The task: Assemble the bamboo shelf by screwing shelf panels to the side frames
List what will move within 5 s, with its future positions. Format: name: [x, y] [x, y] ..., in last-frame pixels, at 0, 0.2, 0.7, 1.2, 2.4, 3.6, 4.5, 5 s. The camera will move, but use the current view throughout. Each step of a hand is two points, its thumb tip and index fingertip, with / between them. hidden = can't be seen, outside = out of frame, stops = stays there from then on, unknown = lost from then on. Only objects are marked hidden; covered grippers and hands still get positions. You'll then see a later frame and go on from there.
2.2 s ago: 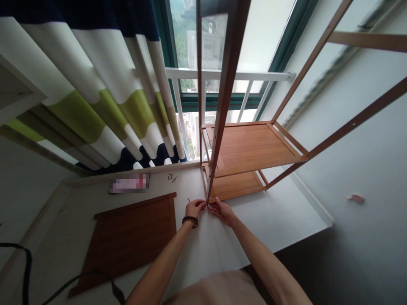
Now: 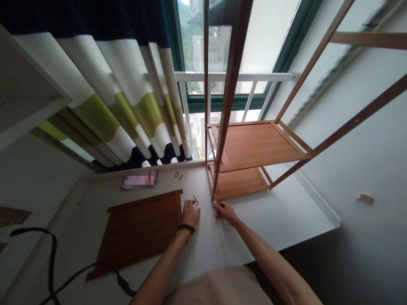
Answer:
left hand: [199, 209]/[198, 203] [198, 209]/[197, 205] [186, 192]/[186, 186] [180, 182]/[181, 180] [225, 214]/[224, 215] [263, 184]/[265, 186] stops
right hand: [214, 205]/[216, 208] [213, 207]/[215, 211] [209, 210]/[212, 214] [208, 207]/[211, 213] [225, 211]/[224, 214] [280, 182]/[276, 184] [275, 183]/[271, 185] [276, 186]/[270, 184]

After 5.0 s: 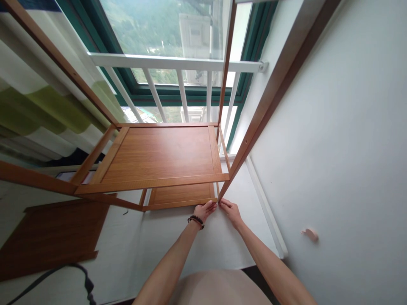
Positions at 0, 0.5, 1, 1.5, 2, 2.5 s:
left hand: [212, 201]/[214, 201] [213, 200]/[214, 203] [157, 217]/[153, 214] [141, 212]/[146, 210] [144, 214]/[146, 208] [140, 218]/[144, 211]

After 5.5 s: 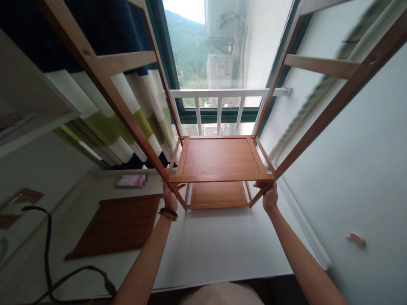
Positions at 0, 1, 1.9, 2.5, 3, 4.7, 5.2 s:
bamboo shelf frame: [219, 156] [220, 151] [220, 154] [200, 161] stops
bamboo shelf panel: [119, 225] [119, 225] [119, 225] [119, 225] [119, 225] [170, 205] [201, 196]
left hand: [170, 179]/[177, 178] [172, 184]/[176, 193] unknown
right hand: [272, 181]/[262, 183] [260, 186]/[262, 195] [261, 186]/[256, 193] [259, 202]/[257, 204] [182, 224]/[182, 225] [209, 223]/[214, 219] [286, 231]/[259, 207]

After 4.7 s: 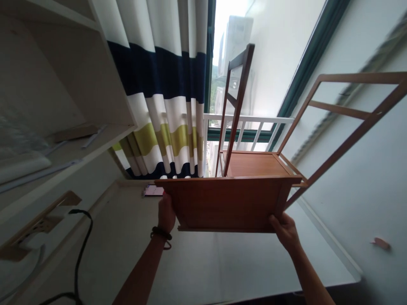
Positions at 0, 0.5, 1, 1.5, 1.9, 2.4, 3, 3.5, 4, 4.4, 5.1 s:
bamboo shelf panel: [228, 204] [265, 193] [291, 180] [298, 181] [292, 172] [299, 156] [295, 123] [294, 122] [297, 109] [298, 107] [284, 104]
left hand: [171, 191]/[180, 198] [214, 177]/[220, 181] [240, 163]/[232, 182] [235, 107]/[233, 95] [235, 97]/[244, 98] [240, 100]/[242, 92] [245, 110]/[248, 92] [244, 119]/[244, 94] [242, 116]/[245, 98] [250, 114]/[247, 101] [247, 102]/[247, 104]
right hand: [268, 219]/[267, 218] [339, 219]/[306, 205] [327, 211]/[319, 201] [357, 201]/[355, 202] [357, 185]/[349, 182] [372, 166]/[369, 163] [350, 131]/[360, 131] [353, 124]/[351, 123] [343, 111]/[353, 110] [341, 111]/[348, 110] [331, 106]/[334, 108]

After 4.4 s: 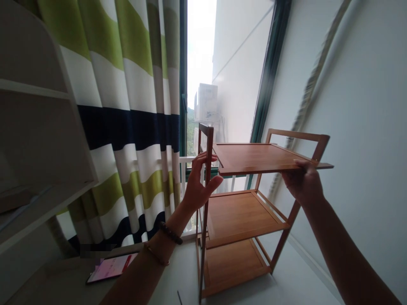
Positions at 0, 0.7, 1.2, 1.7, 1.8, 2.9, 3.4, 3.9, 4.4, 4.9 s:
bamboo shelf panel: [262, 158] [250, 156] [249, 153] [251, 155] [250, 156] [249, 158] [248, 180] [246, 201] [246, 205] [246, 201]
left hand: [221, 177]/[217, 163] [217, 167]/[218, 165] [218, 168]/[219, 162] [216, 170]/[216, 160] [215, 170]/[215, 160] [216, 173]/[216, 156] [172, 226]/[171, 222] [162, 270]/[162, 268] [168, 258]/[170, 262] [171, 258]/[170, 262]
right hand: [294, 162]/[299, 162] [286, 158]/[288, 160] [286, 157]/[288, 157] [284, 158]/[286, 159] [283, 160]/[284, 160] [280, 160]/[282, 162] unknown

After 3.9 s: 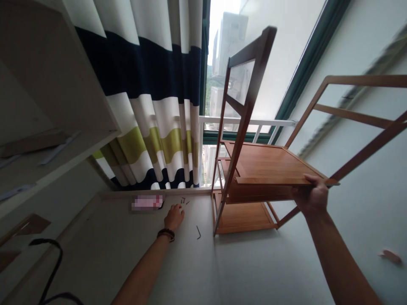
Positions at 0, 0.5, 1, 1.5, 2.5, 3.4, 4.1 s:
bamboo shelf panel: [270, 165] [268, 169] [269, 166] [270, 167] [268, 157] [278, 160] [275, 155]
small dark screw: [187, 203] hidden hidden hidden [182, 202] [220, 168] [224, 169]
left hand: [183, 210]/[183, 208] [187, 203]/[188, 206] [189, 203]/[188, 206] [186, 205]/[188, 207] [187, 203]/[187, 202] [219, 174]/[222, 171] [221, 176]/[223, 172]
right hand: [306, 176]/[310, 177] [300, 175]/[299, 172] [303, 171]/[302, 169] [302, 173]/[302, 170] [303, 164]/[305, 169] [314, 168]/[313, 167] [310, 167]/[314, 170]

